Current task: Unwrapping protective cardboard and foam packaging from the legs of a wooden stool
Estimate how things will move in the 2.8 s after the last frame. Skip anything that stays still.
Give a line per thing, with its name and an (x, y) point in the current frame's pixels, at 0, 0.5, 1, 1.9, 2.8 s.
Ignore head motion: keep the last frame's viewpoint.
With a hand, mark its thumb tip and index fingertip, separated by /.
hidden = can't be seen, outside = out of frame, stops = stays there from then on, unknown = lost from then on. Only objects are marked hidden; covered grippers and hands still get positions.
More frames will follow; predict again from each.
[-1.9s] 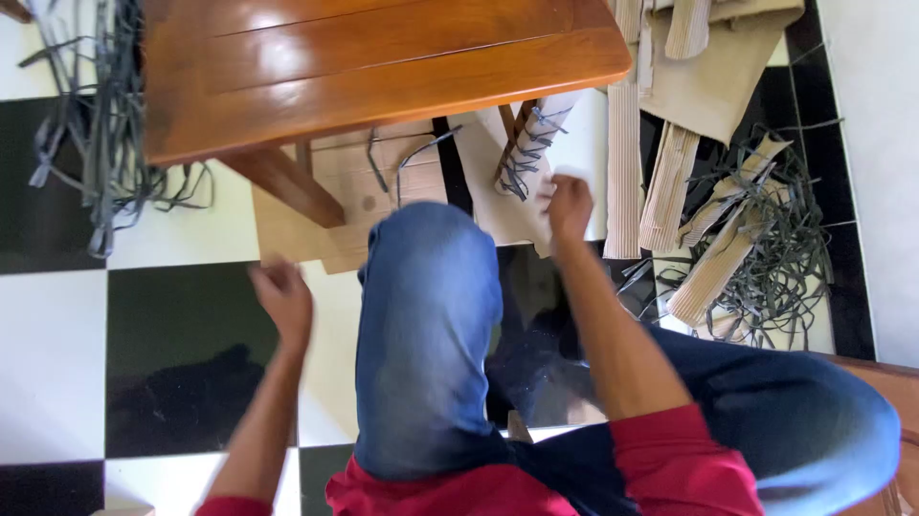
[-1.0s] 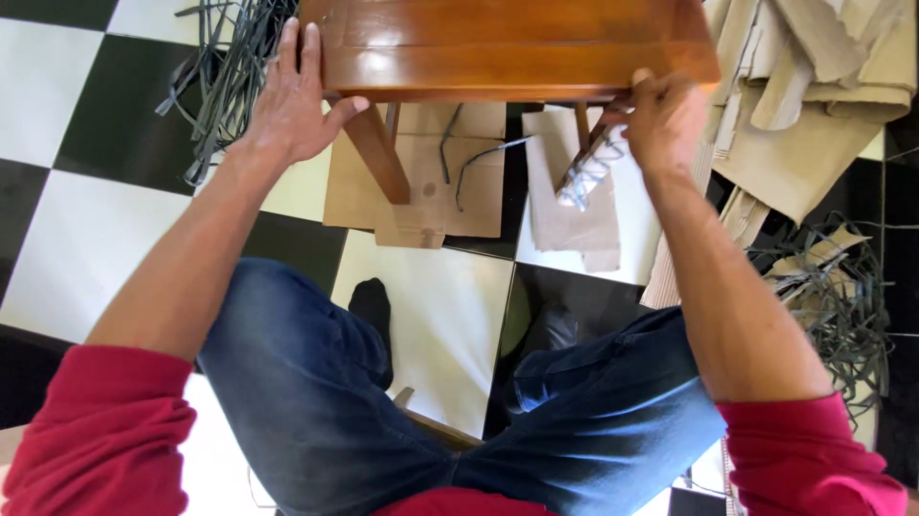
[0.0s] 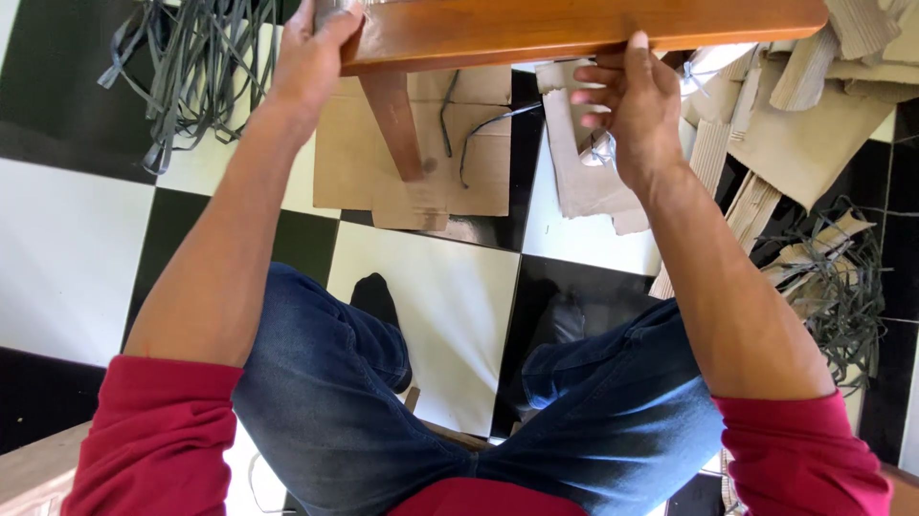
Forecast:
wooden stool: (560, 32) (568, 23) (504, 8) (455, 4) (563, 9)
left hand: (354, 17)/outside (367, 18)/(370, 16) (329, 113)/(301, 91) (361, 237)/(354, 238) (430, 274)/(425, 275)
right hand: (644, 38)/(598, 57) (664, 30)/(615, 48) (553, 69)/(517, 100) (480, 89)/(445, 113) (578, 109)/(557, 133)

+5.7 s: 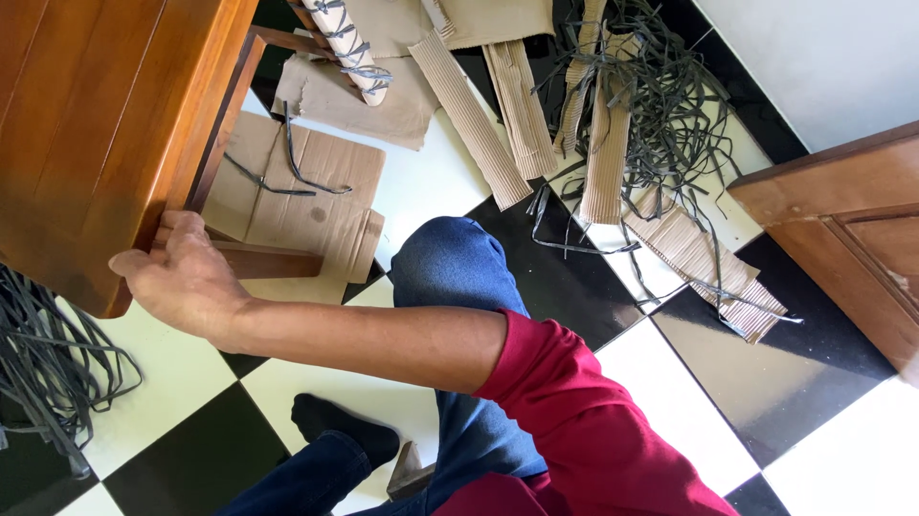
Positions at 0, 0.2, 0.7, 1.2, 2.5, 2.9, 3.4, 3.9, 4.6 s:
corrugated cardboard strip: (607, 151) (607, 151) (607, 151) (619, 170) (277, 180) (171, 312) (184, 287) (173, 277) (177, 283)
right hand: (122, 263)/(157, 226) (123, 264)/(158, 227) (157, 259)/(113, 164) (576, 248)/(581, 235) (301, 158)/(268, 167) (116, 330)/(95, 335) (190, 247)/(183, 243) (170, 223)/(167, 204) (169, 254)/(168, 233)

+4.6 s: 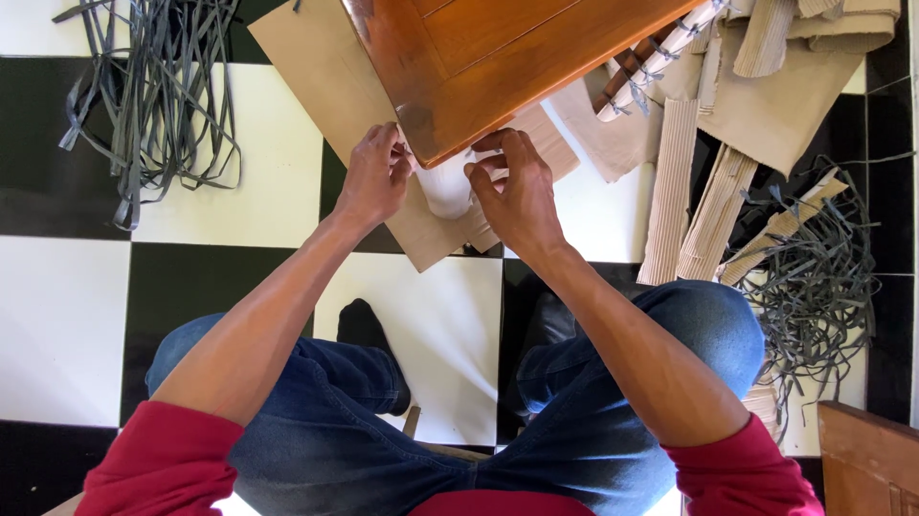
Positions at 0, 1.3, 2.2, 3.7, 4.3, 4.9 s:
corrugated cardboard strip: (447, 186) (483, 195) (498, 185) (379, 168) (388, 154) (387, 157)
grey tie strap: hidden hidden hidden (481, 188) (490, 149) (502, 142)
small tangle of dark straps: (825, 368) (825, 368) (661, 333) (487, 222) stops
left hand: (404, 162)/(405, 149) (408, 181)/(399, 147) (425, 180)/(416, 139) (412, 139)/(356, 98) (412, 153)/(366, 105) (403, 148)/(354, 107)
right hand: (472, 166)/(478, 148) (729, 234)/(760, 208) (725, 323)/(726, 327) (487, 178)/(493, 188) (509, 143)/(517, 144) (507, 127)/(516, 126)

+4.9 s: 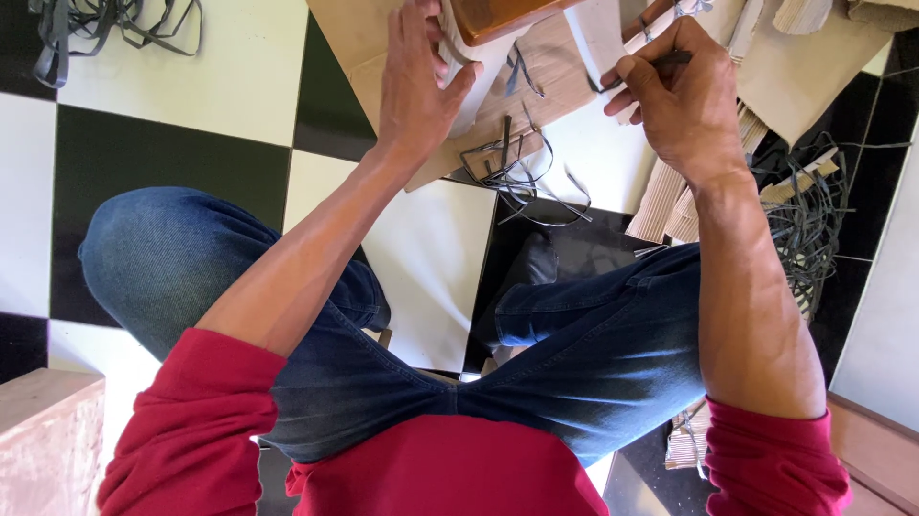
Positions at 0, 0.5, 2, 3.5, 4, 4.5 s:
corrugated cardboard strip: (481, 72) (476, 60) (442, 105) stops
grey tie strap: (610, 82) (579, 60) (460, 56) (418, 38) (443, 61) (435, 97)
left hand: (477, 68)/outside (475, 64)/(431, 3) (436, 4)/(451, 30) (394, 36)/(405, 41) (384, 56)/(409, 59) (423, 106)/(433, 103)
right hand: (622, 64)/(636, 66) (588, 80)/(583, 66) (492, 34)/(492, 43) (542, 82)/(541, 63) (480, 86)/(473, 87) (458, 108)/(447, 100)

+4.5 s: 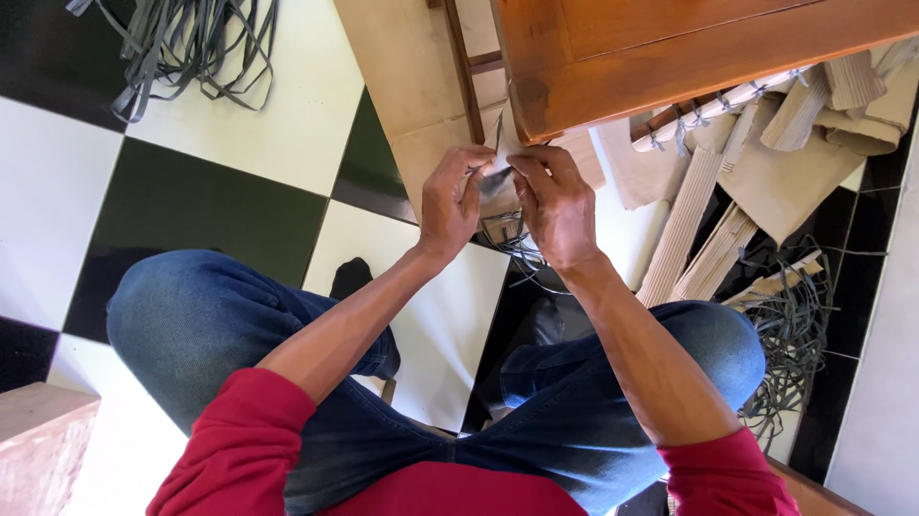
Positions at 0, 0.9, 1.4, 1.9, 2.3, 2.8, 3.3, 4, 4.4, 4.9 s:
grey tie strap: (498, 158) (513, 146) (516, 150) (512, 151) (517, 149) (522, 138) (518, 142) (521, 135) (526, 139) (529, 138)
left hand: (488, 163)/(496, 162) (523, 177)/(516, 180) (505, 166)/(513, 163) (499, 160)/(507, 146) (507, 156)/(500, 167) (492, 121)/(492, 135) (476, 99)/(489, 110) (481, 98)/(491, 111) (510, 121)/(504, 117) (518, 139)/(515, 140)
right hand: (517, 169)/(508, 161) (514, 163)/(503, 149) (530, 151)/(514, 156) (517, 172)/(518, 162) (523, 172)/(524, 162) (558, 155)/(555, 154) (548, 162)/(548, 163) (534, 150)/(531, 154) (540, 156)/(534, 152) (543, 156)/(534, 151)

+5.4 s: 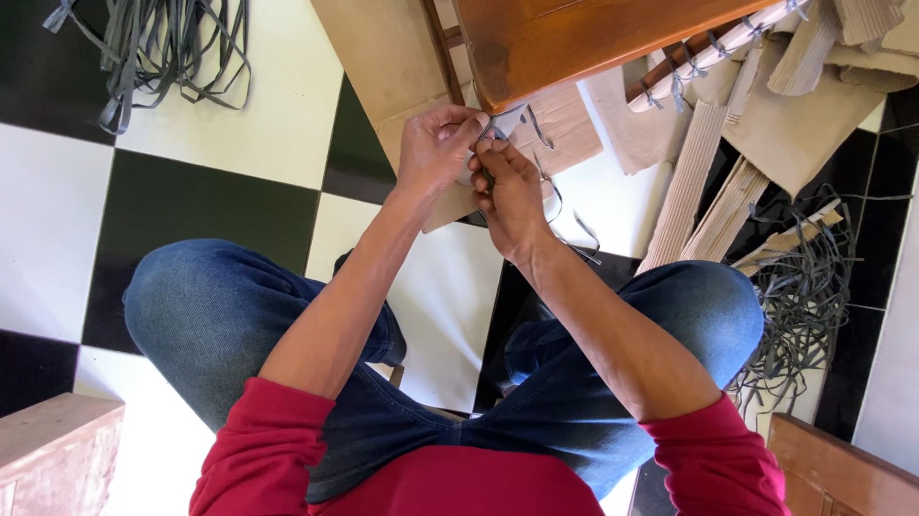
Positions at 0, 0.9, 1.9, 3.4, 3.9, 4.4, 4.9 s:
grey tie strap: (491, 129) (494, 125) (492, 119) (489, 118) (492, 121) (524, 138) (524, 138)
left hand: (487, 121)/(484, 118) (489, 122)/(484, 120) (482, 126)/(481, 118) (477, 120)/(478, 114) (474, 115)/(471, 106) (464, 171)/(461, 166) (482, 251)/(480, 250)
right hand: (481, 148)/(476, 148) (491, 131)/(481, 132) (498, 133)/(490, 123) (501, 127)/(482, 130) (504, 132)/(487, 135) (497, 176)/(496, 172) (488, 215)/(489, 212)

